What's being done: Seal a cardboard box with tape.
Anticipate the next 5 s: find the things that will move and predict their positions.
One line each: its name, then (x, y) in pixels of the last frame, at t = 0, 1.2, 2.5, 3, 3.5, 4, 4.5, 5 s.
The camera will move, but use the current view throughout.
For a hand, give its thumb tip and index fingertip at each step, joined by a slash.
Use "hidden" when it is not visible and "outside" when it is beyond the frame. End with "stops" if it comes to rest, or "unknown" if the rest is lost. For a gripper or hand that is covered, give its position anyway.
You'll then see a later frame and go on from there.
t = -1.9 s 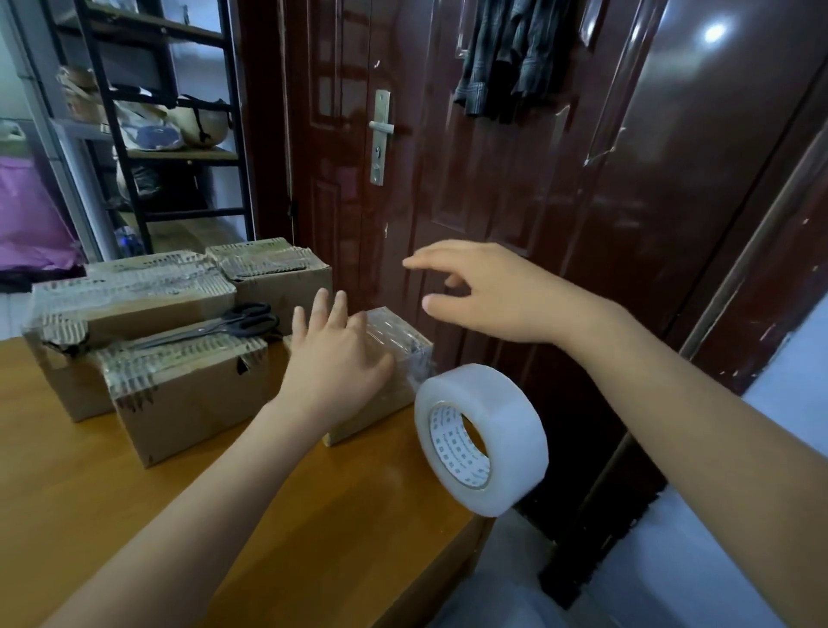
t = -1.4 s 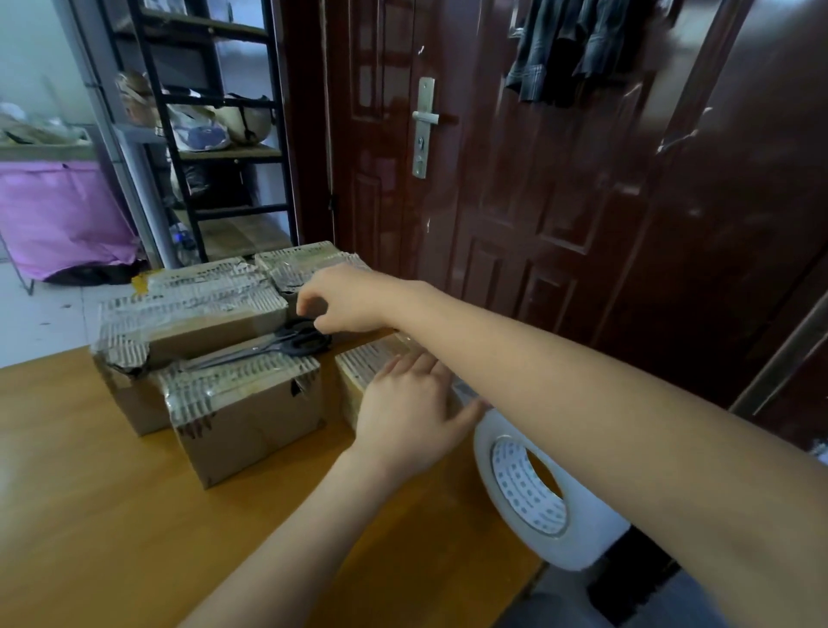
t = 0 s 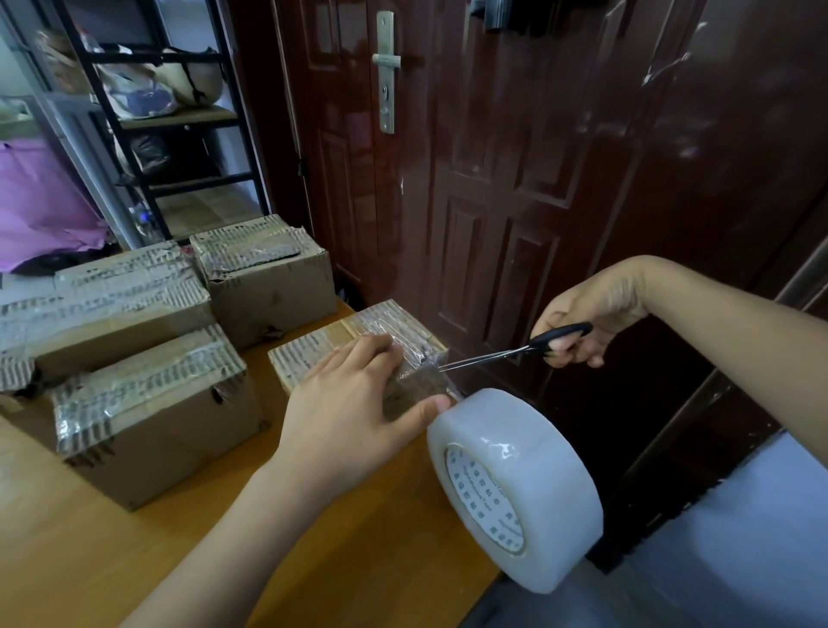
roll of clear packing tape: (515, 489) (515, 489) (515, 489) (517, 489) (514, 488) (518, 495) (514, 489) (516, 516)
black-handled scissors: (520, 350) (466, 276) (283, 248) stops
small taped cardboard box: (365, 363) (363, 361) (360, 361) (363, 361) (367, 372) (372, 373) (365, 371) (371, 402)
left hand: (451, 389)/(403, 362) (454, 397)/(407, 350) (445, 394)/(406, 341) (450, 394)/(408, 352) (438, 353)/(392, 357) (422, 379)/(396, 353) (413, 396)/(390, 362) (326, 386)/(321, 359)
right hand: (559, 365)/(563, 355) (491, 316)/(495, 300) (362, 261)/(357, 278) (450, 402)/(459, 397) (460, 396)/(456, 401) (480, 395)/(481, 404) (482, 396)/(471, 409) (464, 392)/(466, 418)

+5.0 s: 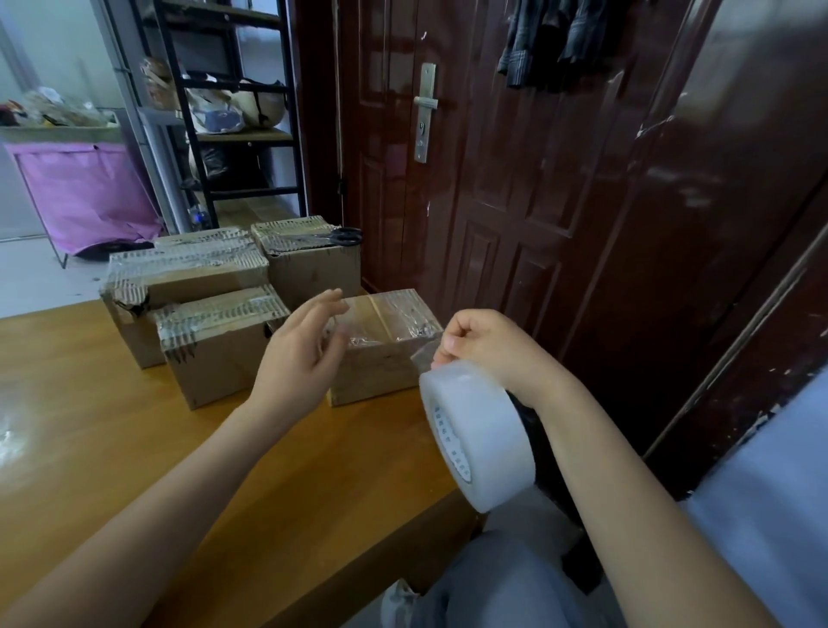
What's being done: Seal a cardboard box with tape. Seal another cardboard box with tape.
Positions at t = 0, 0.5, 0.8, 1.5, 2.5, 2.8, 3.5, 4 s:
roll of clear packing tape: (476, 435) (415, 473) (411, 474) (405, 476) stops
small taped cardboard box: (379, 343) (375, 343) (376, 343) (377, 341) (365, 321) (362, 318) (340, 294) (335, 282)
left hand: (348, 323)/(347, 308) (348, 366)/(341, 316) (351, 365)/(331, 310) (360, 360)/(344, 311) (357, 361)/(355, 313) (360, 362)/(351, 311) (199, 259)/(171, 227) (176, 293)/(158, 261)
right hand: (448, 340)/(445, 354) (319, 422)/(317, 424) (319, 420)/(314, 427) (420, 311)/(410, 314) (414, 333)/(424, 300) (393, 340)/(400, 317) (366, 347)/(344, 319) (257, 341)/(234, 285)

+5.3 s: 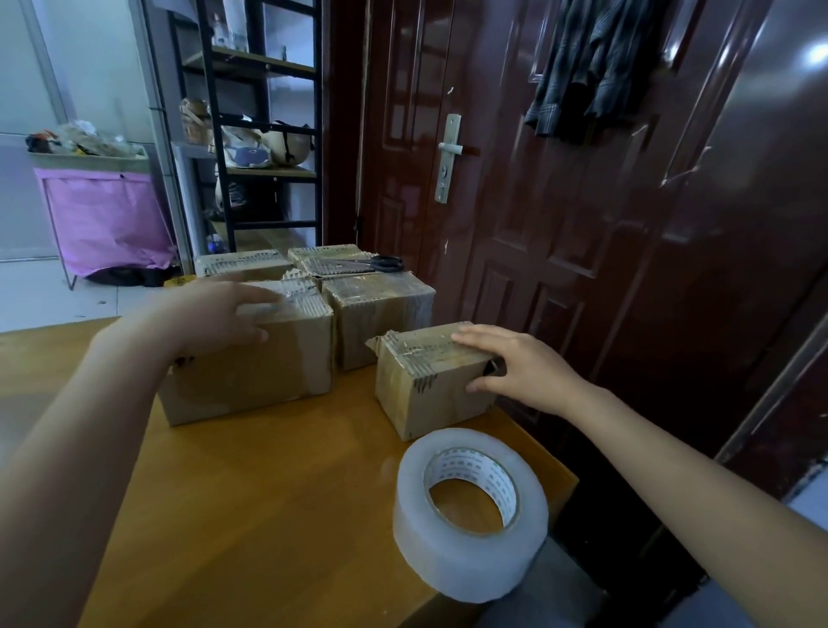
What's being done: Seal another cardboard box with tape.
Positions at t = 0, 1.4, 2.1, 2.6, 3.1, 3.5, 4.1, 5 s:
roll of clear packing tape: (470, 513) (470, 513) (470, 513) (470, 513) (470, 513) (470, 513) (459, 511) (613, 418)
small cardboard box with a torn corner: (436, 379) (438, 373) (436, 373) (433, 375) (435, 360) (431, 378) (437, 379) (465, 415)
large cardboard box with a torn corner: (246, 351) (286, 352) stops
left hand: (267, 333)/(283, 290) (427, 385)/(410, 330) (414, 384)/(413, 345) (418, 384)/(412, 336) (405, 330)/(382, 306) (392, 333)/(386, 325) (420, 363)/(424, 342) (494, 429)/(457, 375)
right hand: (465, 387)/(447, 329) (482, 355)/(480, 326) (468, 362)/(477, 331) (477, 357)/(480, 329) (477, 322)/(479, 296) (493, 316)/(480, 315) outside/(452, 515) (646, 453)/(626, 348)

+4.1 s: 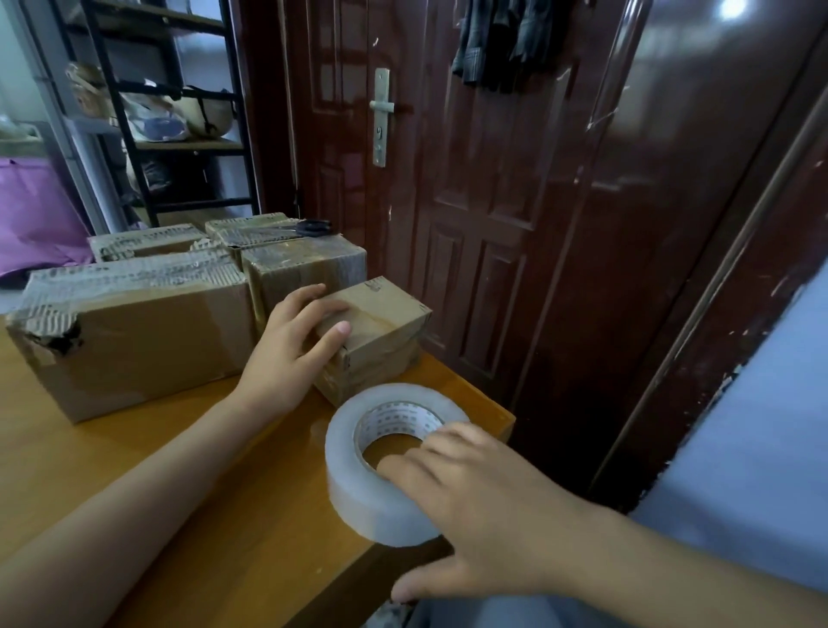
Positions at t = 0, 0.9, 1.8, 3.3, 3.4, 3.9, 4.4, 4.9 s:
roll of clear packing tape: (395, 462) (531, 350) (561, 281) (533, 272) (533, 274) (507, 261) (494, 221) (516, 230)
small cardboard box with a torn corner: (366, 337) (392, 368) (411, 390) stops
left hand: (343, 321)/(350, 301) (417, 376)/(385, 330) (461, 259)/(460, 296) (430, 253)/(442, 289) (452, 248)/(446, 287) (432, 217)/(427, 237) (419, 214)/(425, 210) (423, 264)/(416, 286)
right hand: (392, 598)/(383, 466) (557, 376)/(536, 277) (607, 280)/(581, 183) (566, 262)/(540, 177) (565, 258)/(539, 174) (528, 248)/(555, 160) (509, 221)/(581, 167) (570, 228)/(550, 129)

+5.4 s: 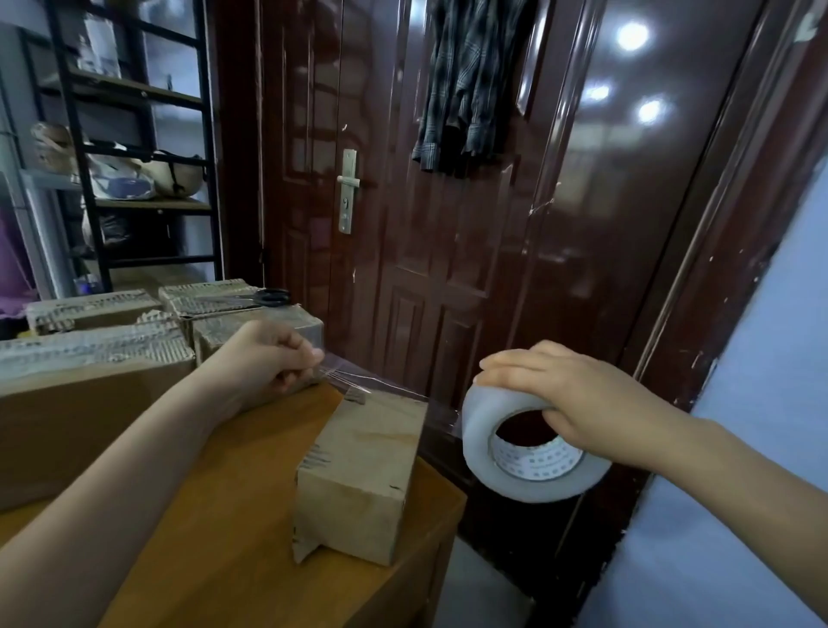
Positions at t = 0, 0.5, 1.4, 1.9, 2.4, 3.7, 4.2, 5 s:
roll of clear packing tape: (534, 438) (525, 423) (517, 439) (477, 455) (477, 453) (384, 348) (367, 354) (491, 454)
small cardboard box with a torn corner: (361, 473) (361, 473) (361, 473) (361, 473) (361, 473) (354, 461) (355, 459) (350, 437)
right hand: (549, 398)/(470, 382) (548, 404)/(478, 370) (539, 416)/(470, 383) (506, 433)/(434, 406) (496, 414)/(424, 393) (397, 362)/(436, 307) (396, 369)/(364, 291) (504, 430)/(429, 369)

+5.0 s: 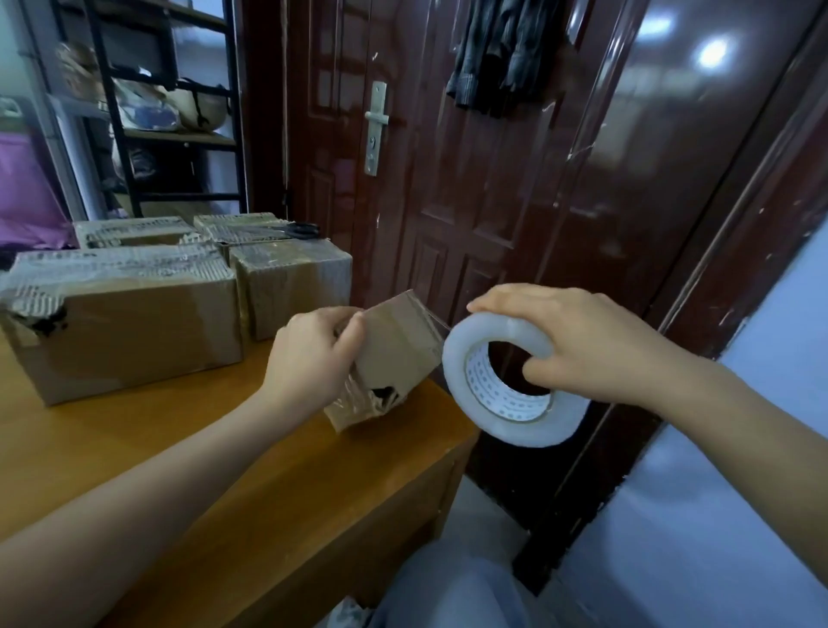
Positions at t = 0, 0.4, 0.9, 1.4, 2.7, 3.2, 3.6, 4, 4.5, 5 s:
roll of clear packing tape: (514, 378) (473, 359) (471, 367) (470, 371) (367, 258) (359, 258) (360, 257) (462, 363) (498, 394) (466, 369)
small cardboard box with a torn corner: (379, 359) (362, 370) (364, 376) (359, 365) (350, 348) (343, 344) (345, 345) (348, 341) (371, 348) (354, 369)
left hand: (362, 305)/(368, 316) (328, 317)/(354, 308) (422, 375)/(374, 337) (422, 385)/(381, 323) (348, 309)/(318, 297) (360, 340)/(333, 332) (360, 334)/(331, 327) (359, 334)/(332, 327) (362, 297)/(344, 321) (353, 305)/(350, 312)
right hand: (528, 358)/(460, 296) (474, 333)/(414, 287) (481, 346)/(423, 295) (482, 349)/(423, 297) (356, 221)/(352, 177) (376, 260)/(378, 203) (380, 274)/(362, 201) (470, 348)/(405, 297) (494, 375)/(417, 335) (450, 345)/(388, 323)

